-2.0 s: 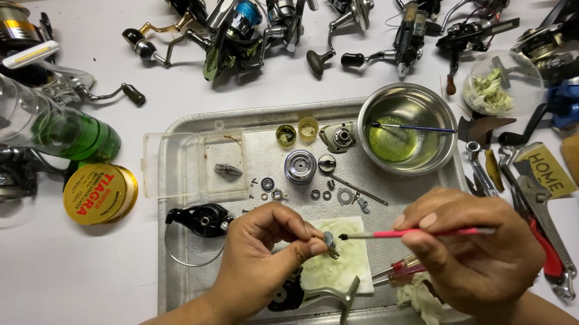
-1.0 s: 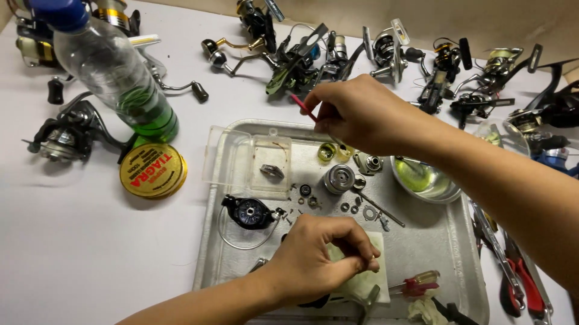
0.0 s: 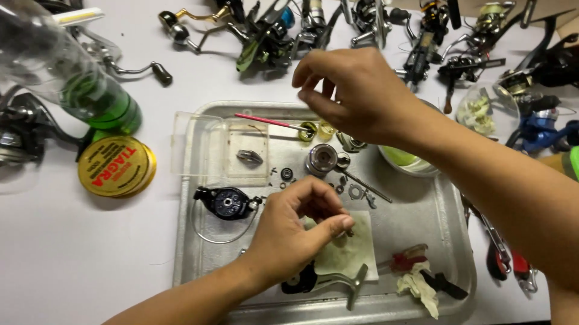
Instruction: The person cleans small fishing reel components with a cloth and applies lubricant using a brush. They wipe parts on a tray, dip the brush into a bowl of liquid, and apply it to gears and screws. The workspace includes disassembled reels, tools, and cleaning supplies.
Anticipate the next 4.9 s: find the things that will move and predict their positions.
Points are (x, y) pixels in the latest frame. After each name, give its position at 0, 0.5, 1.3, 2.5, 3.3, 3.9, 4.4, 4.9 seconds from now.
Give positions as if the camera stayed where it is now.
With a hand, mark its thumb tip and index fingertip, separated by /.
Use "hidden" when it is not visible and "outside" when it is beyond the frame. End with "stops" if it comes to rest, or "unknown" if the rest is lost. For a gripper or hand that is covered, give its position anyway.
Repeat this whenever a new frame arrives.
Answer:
brass pinion gear: (349, 232) (350, 226) (357, 226) (344, 214) stops
small metal bushing ring: (340, 189) (340, 189) (340, 189) (340, 189) (346, 201) hidden hidden hidden
left hand: (353, 221)/(339, 214) (345, 217)/(327, 205) (347, 223)/(324, 210) (337, 210)/(311, 203) stops
right hand: (303, 94)/(298, 86) (411, 179)/(404, 179) (363, 237)/(362, 223) (358, 199)/(361, 192) (354, 203)/(351, 195) (360, 207)/(364, 203) (396, 189)/(395, 186) (365, 209)/(357, 206)

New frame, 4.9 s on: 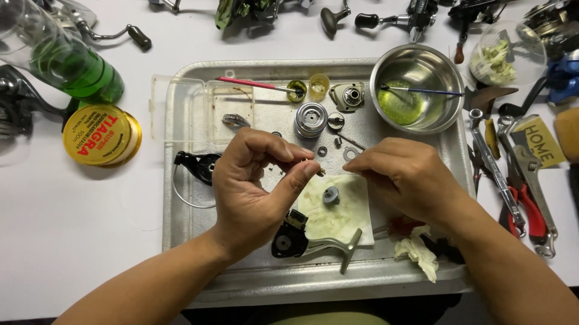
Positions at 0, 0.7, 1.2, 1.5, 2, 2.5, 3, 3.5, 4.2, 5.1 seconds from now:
brass pinion gear: (319, 172) (218, 109) (183, 75) (217, 91) (224, 101) (225, 100) (230, 102) (276, 137) hidden hidden
left hand: (315, 166)/(287, 160) (188, 98)/(127, 100) (152, 60)/(100, 71) (192, 77)/(145, 85) (203, 88)/(163, 95) (203, 86)/(157, 95) (209, 92)/(167, 98) (271, 130)/(233, 118) (310, 164)/(311, 152) (298, 166)/(306, 154)
right hand: (357, 171)/(349, 168) (358, 162)/(359, 156) (370, 128)/(369, 125) (452, 117)/(433, 146) (453, 211)/(458, 209) (412, 264)/(421, 262) (387, 143)/(389, 134) (350, 93)/(357, 88) (352, 109)/(344, 96) (364, 102)/(354, 108)

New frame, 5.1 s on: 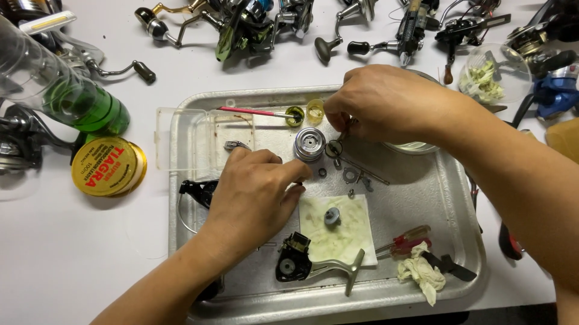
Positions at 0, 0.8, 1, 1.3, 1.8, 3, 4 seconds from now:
reel body side cover: (347, 126) (343, 116) (365, 182) (332, 249) (286, 245) (323, 267) (335, 260)
left hand: (299, 189)/(307, 176) (311, 187)/(309, 165) (300, 201)/(300, 171) (320, 211)/(363, 215) (256, 229)/(298, 209) (315, 282)/(332, 227) (322, 267)/(332, 220)
right hand: (359, 125)/(350, 131) (357, 128)/(364, 128) (388, 208)/(391, 212) (354, 270)/(367, 269) (336, 176)/(336, 172) (330, 267)/(334, 254) (385, 275)/(388, 258)

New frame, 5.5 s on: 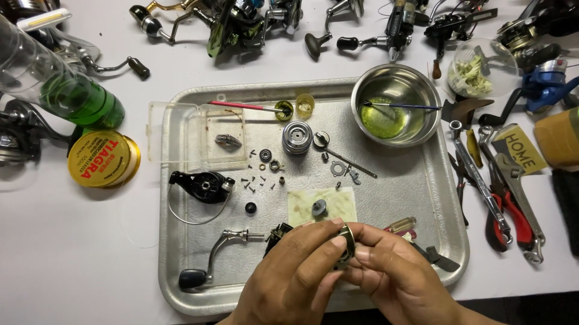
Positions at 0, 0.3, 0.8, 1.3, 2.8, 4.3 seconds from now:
reel body side cover: (345, 245) (344, 249) (331, 246) (330, 249) (279, 158) (344, 140)
left hand: (333, 262)/(339, 243) (346, 277)/(344, 257) (343, 260)/(336, 254) (349, 266)/(336, 260) (263, 159)/(260, 148) (278, 158)/(282, 153)
right hand: (356, 249)/(331, 231) (372, 237)/(345, 232) (365, 238)/(334, 240) (366, 241)/(331, 235) (318, 151)/(312, 145) (352, 125)/(353, 122)

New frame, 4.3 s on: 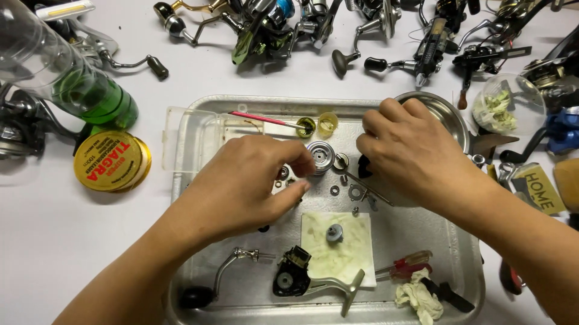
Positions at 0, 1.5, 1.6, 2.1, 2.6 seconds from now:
brass pinion gear: (299, 201) (351, 206) (358, 207) (384, 203) (423, 176)
reel body side cover: (365, 165) (352, 140) stops
left hand: (307, 186)/(310, 179) (350, 207)/(349, 204) (359, 206)/(357, 204) (397, 202)/(397, 203) (345, 190)/(342, 207)
right hand: (378, 153)/(380, 150) (363, 211)/(353, 205) (368, 214)/(357, 205) (389, 215)/(382, 205) (445, 191)/(436, 181)

